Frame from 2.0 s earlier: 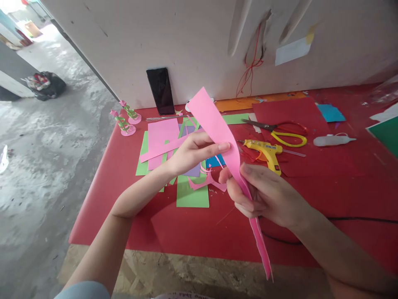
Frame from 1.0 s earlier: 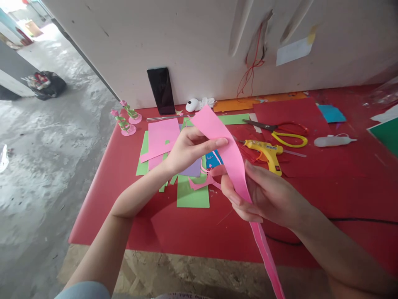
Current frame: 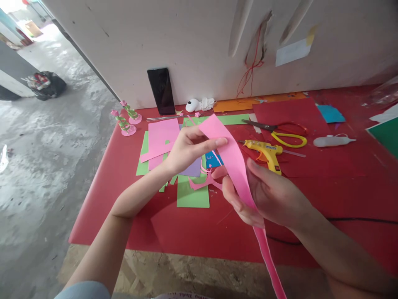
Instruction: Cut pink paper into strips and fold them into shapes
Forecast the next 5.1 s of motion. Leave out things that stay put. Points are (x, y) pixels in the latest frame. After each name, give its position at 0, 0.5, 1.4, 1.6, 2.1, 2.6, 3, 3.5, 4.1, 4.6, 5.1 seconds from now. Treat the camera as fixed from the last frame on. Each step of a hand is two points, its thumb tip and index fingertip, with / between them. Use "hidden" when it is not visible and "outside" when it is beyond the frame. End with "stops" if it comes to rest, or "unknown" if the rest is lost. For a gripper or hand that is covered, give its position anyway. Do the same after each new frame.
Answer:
long pink paper strip: (244, 189) (249, 187) (249, 192) (253, 194) (244, 178) (234, 181) (236, 181) (243, 177) (258, 177) (244, 171) (245, 171)
left hand: (229, 139)/(225, 143) (235, 144)/(226, 156) (240, 153)/(226, 165) (229, 136)/(232, 137) (237, 152)/(238, 158) (240, 148)/(224, 162) (237, 143)/(220, 158) (240, 156)/(235, 156) (227, 178)/(234, 175) (231, 176)/(236, 179) (243, 178)/(228, 171)
right hand: (238, 161)/(225, 185) (234, 162)/(230, 188) (236, 155)/(217, 185) (225, 166)/(220, 175) (236, 160)/(233, 186) (230, 169)/(225, 187) (230, 167)/(224, 187) (232, 170)/(228, 181) (240, 176)/(226, 165) (240, 174)/(240, 189) (241, 174)/(247, 192)

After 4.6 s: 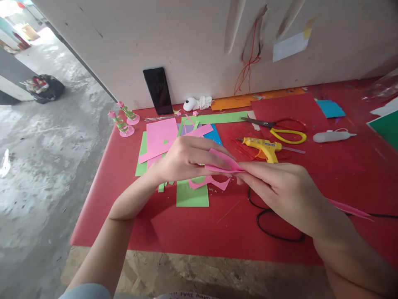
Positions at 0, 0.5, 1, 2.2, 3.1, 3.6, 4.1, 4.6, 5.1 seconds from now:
long pink paper strip: (241, 169) (243, 169) (243, 170) (261, 194) (262, 198) (262, 197) (260, 188) (236, 194) (217, 197)
left hand: (228, 175)/(233, 178) (240, 177)/(225, 170) (243, 177)/(216, 144) (233, 167)/(233, 180) (233, 170)/(230, 182) (229, 167)/(229, 187) (225, 144)/(227, 184) (217, 128)/(206, 153) (223, 129)/(211, 150)
right hand: (237, 173)/(239, 187) (239, 172)/(245, 191) (236, 171)/(240, 191) (233, 181)/(238, 198) (239, 183)/(244, 204) (241, 186)/(246, 208) (236, 173)/(239, 189) (214, 163)/(216, 172) (209, 159)/(208, 175)

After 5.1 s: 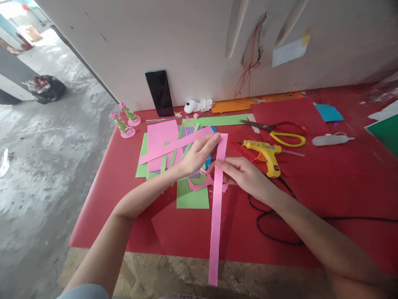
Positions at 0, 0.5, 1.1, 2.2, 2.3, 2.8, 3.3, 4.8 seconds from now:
long pink paper strip: (217, 199) (208, 197) (212, 187) (221, 203) (219, 202) (210, 194) (204, 195) (198, 187)
left hand: (224, 131)/(211, 152) (232, 139)/(217, 156) (233, 150)/(242, 149) (238, 149)/(238, 152) (238, 147)/(234, 152) (235, 141)/(233, 147) (232, 141)/(231, 150) (248, 169)/(240, 178)
right hand: (209, 161)/(209, 176) (209, 162)/(216, 178) (218, 153)/(227, 170) (215, 164)/(227, 180) (214, 163)/(223, 180) (209, 163)/(218, 180) (206, 165)/(217, 184) (237, 150)/(248, 162)

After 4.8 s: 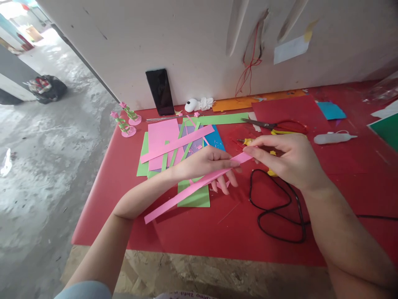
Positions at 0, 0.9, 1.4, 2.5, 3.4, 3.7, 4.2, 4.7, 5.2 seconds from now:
long pink paper strip: (199, 185) (224, 159) (243, 157) (233, 155) (242, 164) (243, 164) (239, 158) (219, 144) (236, 161)
left hand: (249, 167)/(241, 176) (237, 156)/(242, 169) (243, 164)/(236, 184) (240, 156)/(239, 172) (240, 169)/(231, 183) (242, 167)/(238, 184) (242, 160)/(236, 177) (222, 130)/(243, 132) (236, 150)/(254, 161)
right hand: (238, 148)/(249, 160) (267, 120)/(267, 132) (231, 153)/(212, 152) (286, 116)/(261, 116) (254, 138)/(256, 142) (276, 127)/(289, 121) (281, 119)/(282, 108) (252, 125)/(241, 141) (226, 154)/(233, 178)

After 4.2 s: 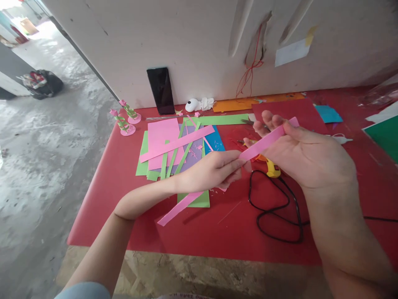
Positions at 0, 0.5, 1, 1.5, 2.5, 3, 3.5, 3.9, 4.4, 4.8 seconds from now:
long pink paper strip: (241, 159) (222, 144) (239, 162) (229, 169) (224, 166) (228, 165) (224, 169) (229, 163) (232, 162) (245, 156)
left hand: (244, 161)/(238, 178) (225, 130)/(247, 133) (239, 151)/(256, 162) (206, 116)/(234, 114) (235, 138)/(244, 146) (245, 165)/(241, 176) (248, 170)/(237, 178) (248, 171)/(235, 176) (251, 164)/(250, 183) (245, 159)/(246, 178)
right hand: (282, 121)/(285, 110) (255, 126)/(244, 142) (229, 154)/(235, 179) (223, 173)/(223, 192) (216, 174)/(216, 176) (242, 154)/(242, 157) (246, 154)/(247, 159) (273, 139)/(268, 145) (248, 145)/(252, 155) (257, 135)/(271, 155)

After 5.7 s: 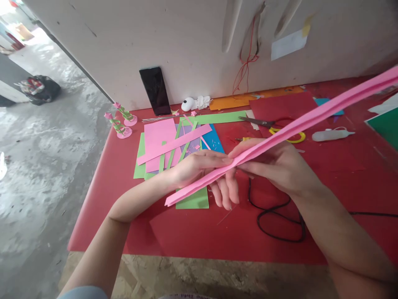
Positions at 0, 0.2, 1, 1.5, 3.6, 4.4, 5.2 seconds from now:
long pink paper strip: (252, 153) (248, 143) (251, 134) (251, 135) (291, 158) (271, 122) (279, 127)
left hand: (242, 161)/(228, 182) (235, 147)/(246, 171) (243, 152)/(254, 170) (244, 166)/(233, 176) (241, 185)/(237, 203) (244, 166)/(235, 188) (244, 173)/(240, 194)
right hand: (232, 166)/(234, 160) (232, 154)/(235, 154) (234, 155)/(238, 159) (238, 153)/(244, 160) unknown

